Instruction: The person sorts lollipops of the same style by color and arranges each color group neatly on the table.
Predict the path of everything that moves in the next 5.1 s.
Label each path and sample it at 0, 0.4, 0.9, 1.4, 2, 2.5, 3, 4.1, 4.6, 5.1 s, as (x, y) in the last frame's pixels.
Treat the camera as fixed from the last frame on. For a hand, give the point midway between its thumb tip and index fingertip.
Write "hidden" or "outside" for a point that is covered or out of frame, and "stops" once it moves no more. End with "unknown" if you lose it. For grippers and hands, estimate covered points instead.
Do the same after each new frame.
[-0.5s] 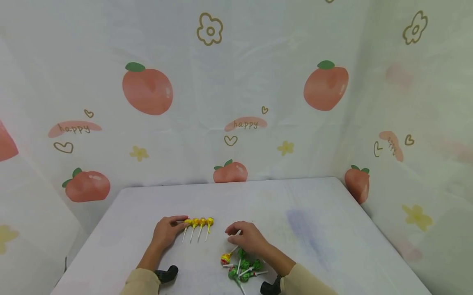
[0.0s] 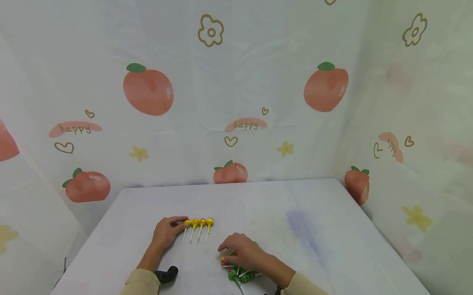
yellow lollipop: (223, 259) (225, 259) (226, 258) (228, 245) (230, 231) (228, 221) (226, 216) (218, 224) stops
right hand: (217, 259) (217, 266) (219, 266) (220, 250) (223, 232) (223, 221) (221, 214) (214, 223) stops

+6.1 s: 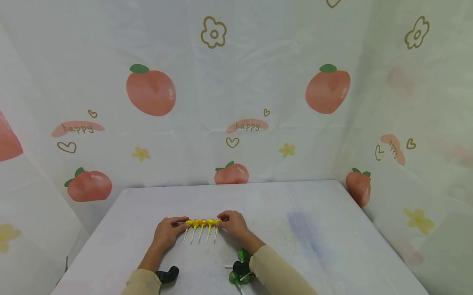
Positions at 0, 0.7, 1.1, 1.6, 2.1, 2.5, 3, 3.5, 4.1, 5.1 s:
green lollipop: (256, 251) (256, 251) (256, 251) (256, 251) (256, 251) (256, 251) (256, 250) (256, 250) (252, 237) (250, 224)
right hand: (214, 223) (215, 214) (219, 199) (233, 197) (244, 216) (250, 231) (248, 248) (248, 252) (245, 238) (246, 222)

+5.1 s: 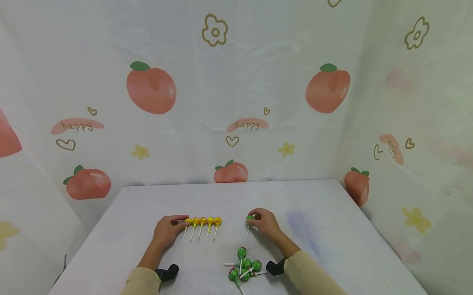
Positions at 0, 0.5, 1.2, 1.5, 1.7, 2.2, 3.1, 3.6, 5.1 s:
right hand: (245, 221) (245, 222) (243, 219) (240, 221) (241, 222) (241, 223) (240, 224) (244, 219) (236, 254)

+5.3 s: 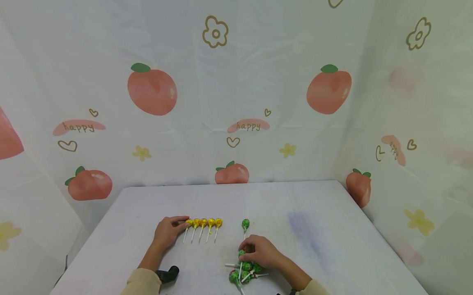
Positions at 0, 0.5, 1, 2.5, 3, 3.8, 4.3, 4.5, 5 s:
green lollipop: (242, 257) (244, 252) (252, 233) (254, 226) stops
right hand: (237, 257) (239, 252) (249, 233) (251, 224) (251, 225) (251, 218) (246, 226) (246, 235) (248, 257)

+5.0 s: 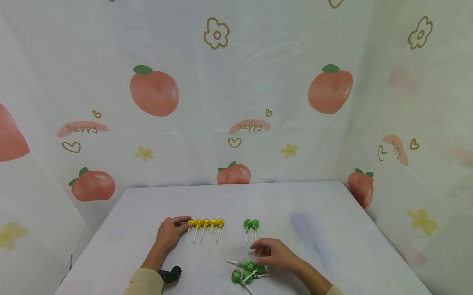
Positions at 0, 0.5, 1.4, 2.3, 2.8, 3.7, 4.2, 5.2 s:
green lollipop: (258, 270) (257, 269) (264, 258) (277, 229) (268, 224) (262, 226) stops
right hand: (250, 257) (252, 268) (259, 258) (272, 231) (264, 224) (258, 225) (258, 224) (245, 223)

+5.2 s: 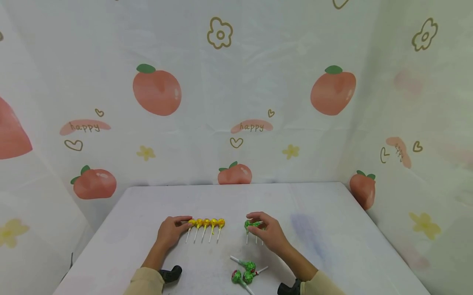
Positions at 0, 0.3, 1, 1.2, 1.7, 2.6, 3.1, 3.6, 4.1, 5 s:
green lollipop: (248, 265) (248, 265) (245, 264) (248, 265) (254, 264) (272, 238) (277, 231) (278, 225) (273, 223) (271, 226)
right hand: (246, 224) (240, 237) (241, 264) (244, 267) (250, 267) (268, 241) (272, 232) (274, 224) (269, 223) (267, 225)

